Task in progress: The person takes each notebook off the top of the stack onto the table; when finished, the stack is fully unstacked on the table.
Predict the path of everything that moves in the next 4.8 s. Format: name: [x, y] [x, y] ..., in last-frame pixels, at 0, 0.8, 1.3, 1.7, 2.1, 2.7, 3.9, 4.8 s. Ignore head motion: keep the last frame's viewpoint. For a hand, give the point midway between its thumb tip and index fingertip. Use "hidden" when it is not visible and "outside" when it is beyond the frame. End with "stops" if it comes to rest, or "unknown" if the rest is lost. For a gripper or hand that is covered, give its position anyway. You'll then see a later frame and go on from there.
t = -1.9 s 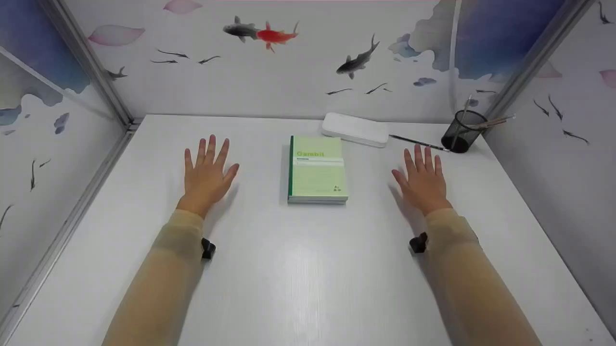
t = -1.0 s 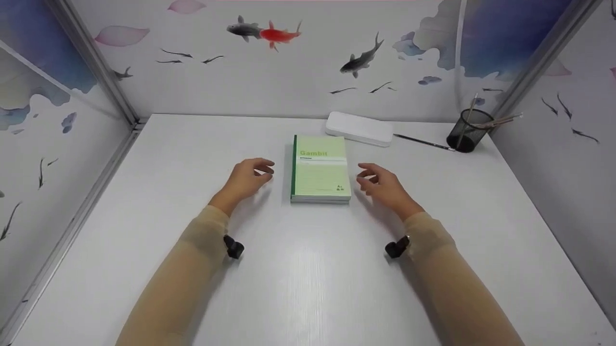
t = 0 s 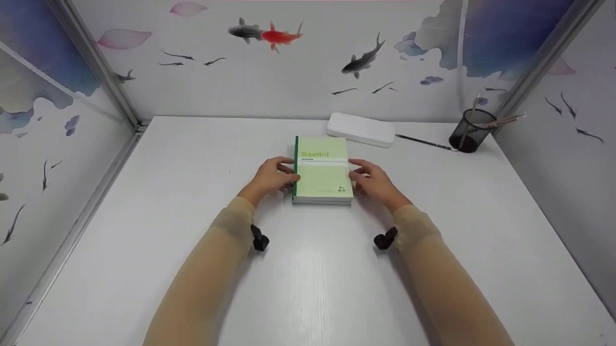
green Gambit notebook: [322, 166] [317, 168] [314, 169] [307, 166] [294, 164] [253, 158] [209, 169] [203, 171]
left hand: [302, 170] [294, 174] [292, 175] [285, 172] [272, 170] [232, 167] [186, 176] [184, 180]

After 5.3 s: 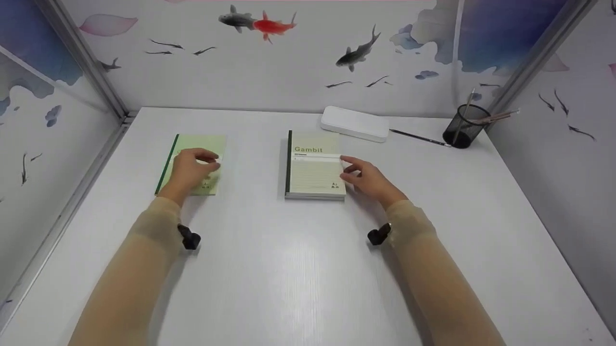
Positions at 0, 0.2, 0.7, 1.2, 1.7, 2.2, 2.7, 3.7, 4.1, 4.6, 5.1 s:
beige Gambit notebook: [316, 162] [316, 162] [316, 162] [316, 163] [314, 162] [310, 163] [300, 158] [255, 162] stops
left hand: [224, 163] [252, 165] [293, 167] [296, 165] [293, 168] [288, 168] [279, 162] [235, 164] [235, 168] [234, 172] [240, 172]

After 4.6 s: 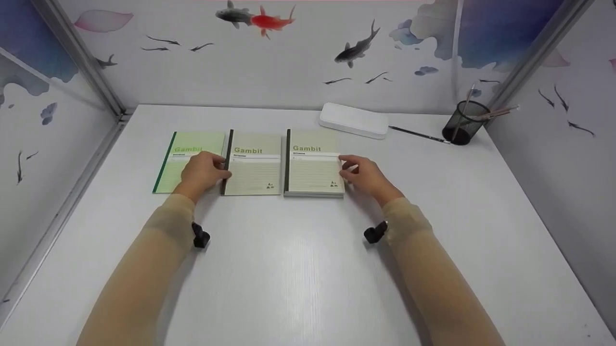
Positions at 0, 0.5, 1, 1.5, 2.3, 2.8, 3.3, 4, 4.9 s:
beige Gambit notebook: [314, 161] [314, 161] [314, 161] [314, 161] [315, 161] [319, 162] [323, 163] [361, 165] [383, 173]
left hand: [233, 170] [238, 170] [266, 170] [291, 166] stops
right hand: [344, 166] [344, 166] [344, 166] [344, 166] [344, 161] [347, 164] [353, 163] [390, 166] [410, 170]

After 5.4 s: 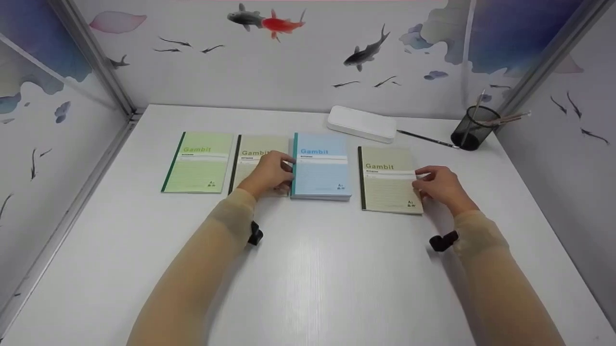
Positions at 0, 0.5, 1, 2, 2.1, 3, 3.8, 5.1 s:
blue Gambit notebook: [321, 164] [321, 164] [321, 164] [321, 165] [321, 165] [326, 168] [351, 169] [436, 176]
right hand: [417, 181] [414, 180] [383, 173] [349, 166] [349, 167] [355, 166] [380, 169] [465, 178]

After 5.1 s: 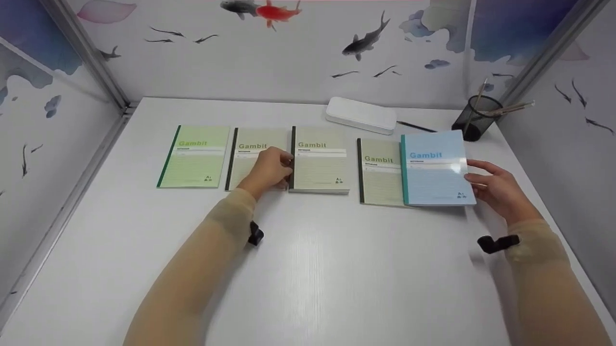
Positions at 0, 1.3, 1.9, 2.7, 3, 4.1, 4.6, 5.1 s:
blue Gambit notebook: [437, 168] [452, 179] stops
right hand: [466, 170] [480, 182] [458, 173] [388, 163] [371, 161] [347, 159] [351, 159] [358, 159]

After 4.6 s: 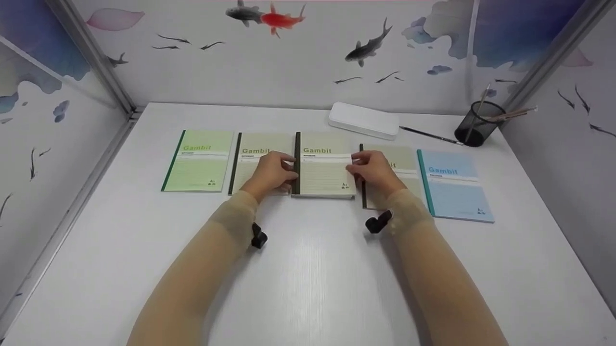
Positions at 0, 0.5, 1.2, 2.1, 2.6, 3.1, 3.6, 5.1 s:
beige Gambit notebook: [325, 162] [332, 166] [340, 184] [339, 225] [338, 247] stops
right hand: [353, 164] [361, 164] [371, 179] [371, 218] [370, 238] [368, 243] [366, 246] [361, 165]

